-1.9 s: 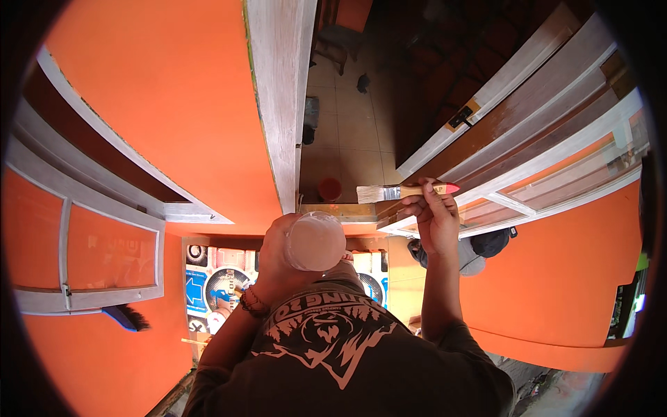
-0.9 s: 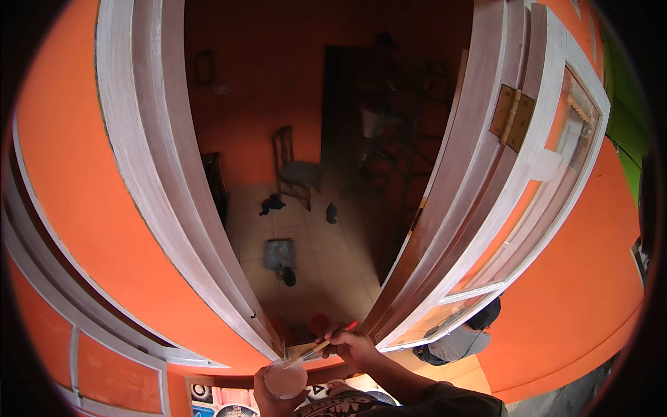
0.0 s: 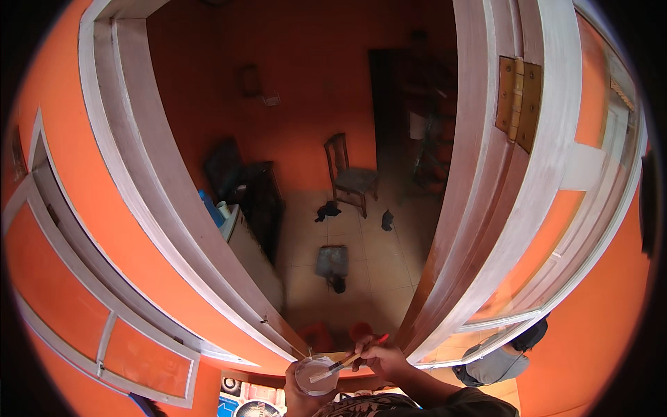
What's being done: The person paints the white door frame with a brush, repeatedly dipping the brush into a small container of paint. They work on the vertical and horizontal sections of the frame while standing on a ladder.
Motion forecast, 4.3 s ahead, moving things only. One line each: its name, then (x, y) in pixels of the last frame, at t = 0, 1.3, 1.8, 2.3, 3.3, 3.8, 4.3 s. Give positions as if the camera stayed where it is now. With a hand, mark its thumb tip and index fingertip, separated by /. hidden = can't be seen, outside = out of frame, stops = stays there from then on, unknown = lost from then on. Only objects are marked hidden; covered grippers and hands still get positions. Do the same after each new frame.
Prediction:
wooden paintbrush with red tip: (349, 359) (347, 348) (350, 349) (346, 349) (340, 332) (351, 345) (354, 343)
left hand: (342, 390)/(305, 359) (340, 382)/(309, 353) (342, 377)/(313, 351) (335, 378)/(309, 352) (346, 384)/(314, 359) stops
right hand: (364, 353)/(360, 349) (359, 340)/(356, 337) (362, 340)/(358, 338) (359, 341)/(354, 339) (348, 331)/(345, 327) (366, 338)/(359, 337) (370, 335)/(363, 333)

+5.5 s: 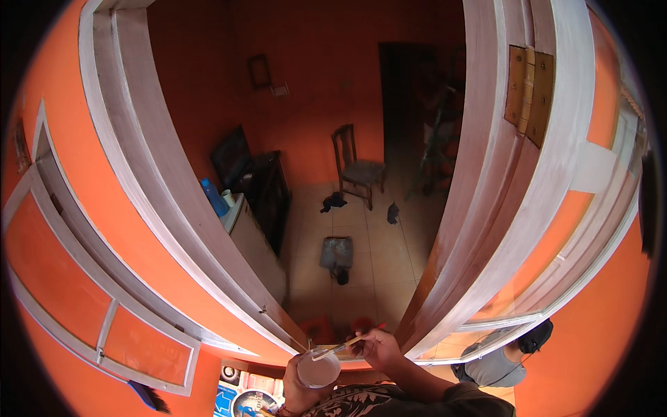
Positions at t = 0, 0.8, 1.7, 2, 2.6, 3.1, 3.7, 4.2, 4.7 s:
left hand: (339, 380)/(310, 357) (337, 386)/(303, 363) (330, 386)/(297, 361) (332, 384)/(300, 358) (334, 386)/(303, 361) (334, 389)/(301, 364) stops

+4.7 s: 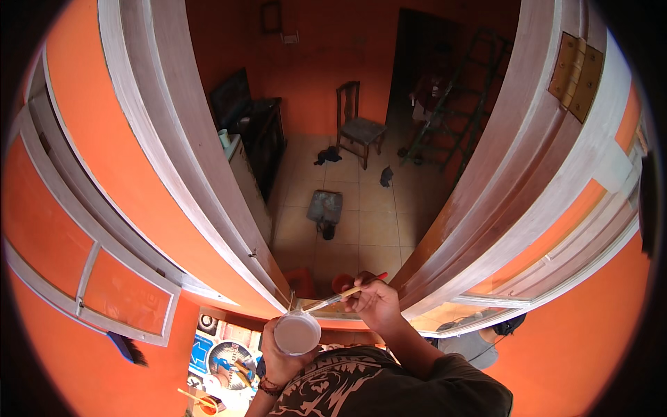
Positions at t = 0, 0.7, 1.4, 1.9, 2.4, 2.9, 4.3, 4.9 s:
clear plastic paint cup: (297, 333) (298, 329) (298, 327) (298, 328) (297, 330) (298, 329) (277, 331) (265, 340)
wooden paintbrush with red tip: (345, 294) (347, 290) (347, 287) (347, 266) (402, 147) (347, 263) (297, 323) (282, 337)
left hand: (317, 346)/(285, 321) (318, 343)/(286, 317) (317, 341)/(286, 314) (317, 343)/(285, 315) (318, 346)/(284, 317) (318, 343)/(287, 316) (293, 340)/(250, 314) (277, 347)/(239, 323)
right hand: (367, 286)/(359, 282) (369, 283)/(362, 280) (368, 280)/(360, 277) (348, 259)/(347, 260) (436, 172)/(460, 101) (352, 268)/(345, 255) (301, 336)/(295, 320) (293, 340)/(282, 337)

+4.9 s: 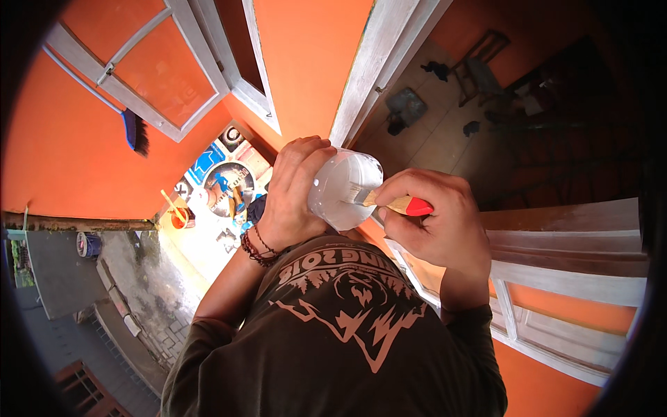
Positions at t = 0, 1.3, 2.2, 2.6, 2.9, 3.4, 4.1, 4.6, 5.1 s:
clear plastic paint cup: (345, 189) (296, 147) (315, 155) (318, 167) (329, 182) (378, 187) (425, 219) (396, 204) (377, 193)
wooden paintbrush with red tip: (384, 200) (314, 134) (351, 166) (359, 184) (379, 207) (450, 239) (491, 258) (478, 218) (516, 208)
left hand: (343, 204)/(334, 150) (295, 158)/(288, 109) (315, 167)/(316, 117) (320, 186)/(325, 133) (326, 202)/(341, 155) (370, 220)/(392, 164) (423, 248)/(441, 202) (385, 233)/(410, 191) (370, 220)/(395, 181)
right hand: (391, 212)/(387, 201) (313, 136)/(318, 128) (352, 163)/(361, 162) (376, 191)/(384, 186) (406, 233)/(407, 220) (493, 263)/(476, 243) (506, 273)/(507, 260) (490, 229)/(490, 224) (492, 211)/(500, 198)

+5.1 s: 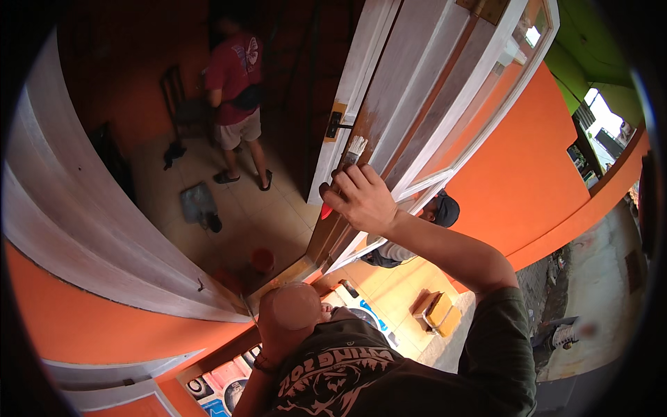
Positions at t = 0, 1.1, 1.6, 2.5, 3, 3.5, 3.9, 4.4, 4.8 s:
clear plastic paint cup: (295, 306) (277, 312) (268, 311) (268, 310) (268, 312) (269, 320) (271, 318) stops
wooden paintbrush with red tip: (343, 175) (352, 120) (343, 125) (352, 102) (335, 177) (390, 98) (336, 215) (364, 139) (372, 96)
left hand: (319, 317)/(286, 288) (300, 328)/(263, 294) (292, 321)/(257, 294) (294, 326)/(255, 294) (295, 329)/(255, 295) (296, 335)/(255, 305) (296, 333)/(258, 301) stops
right hand: (339, 203)/(329, 191) (333, 140)/(333, 134) (336, 138)/(334, 127) (344, 107)/(342, 97) (324, 197)/(326, 191) (375, 103)/(370, 90) (326, 223)/(324, 218) (352, 169)/(346, 161) (359, 105)/(357, 95)

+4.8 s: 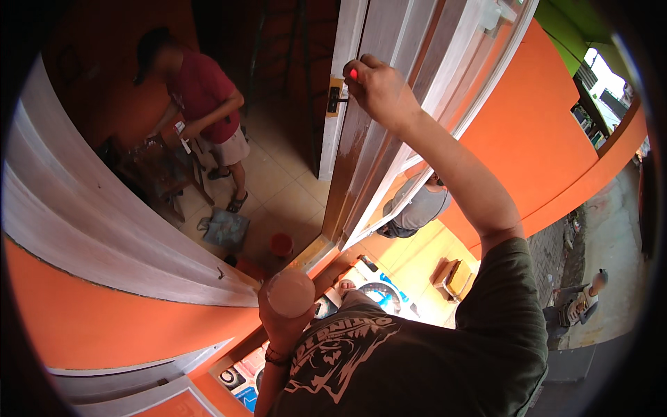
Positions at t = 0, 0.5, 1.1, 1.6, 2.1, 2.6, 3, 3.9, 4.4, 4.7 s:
clear plastic paint cup: (290, 294) (291, 292) (297, 292) (293, 288) (294, 275) (310, 276) (309, 277) (318, 247) (314, 254) (307, 260)
wooden paintbrush with red tip: (362, 75) (352, 179) (355, 166) (364, 133) (377, 198) (332, 276) (331, 277) (343, 234) (336, 246) (327, 252)
left hand: (316, 305)/(275, 278) (316, 303)/(277, 276) (321, 306)/(283, 276) (316, 301)/(279, 273) (315, 291)/(277, 259) (322, 284)/(288, 255) (323, 286)/(289, 255) (317, 257)/(301, 227) (322, 262)/(295, 235) (315, 266)/(287, 243)
right hand: (350, 85)/(346, 76) (341, 188)/(341, 182) (348, 188)/(346, 183) (358, 157)/(353, 149) (382, 194)/(380, 189) (337, 284)/(330, 277) (335, 284)/(330, 279) (341, 241)/(339, 234) (343, 252)/(336, 249) (335, 256)/(330, 249)

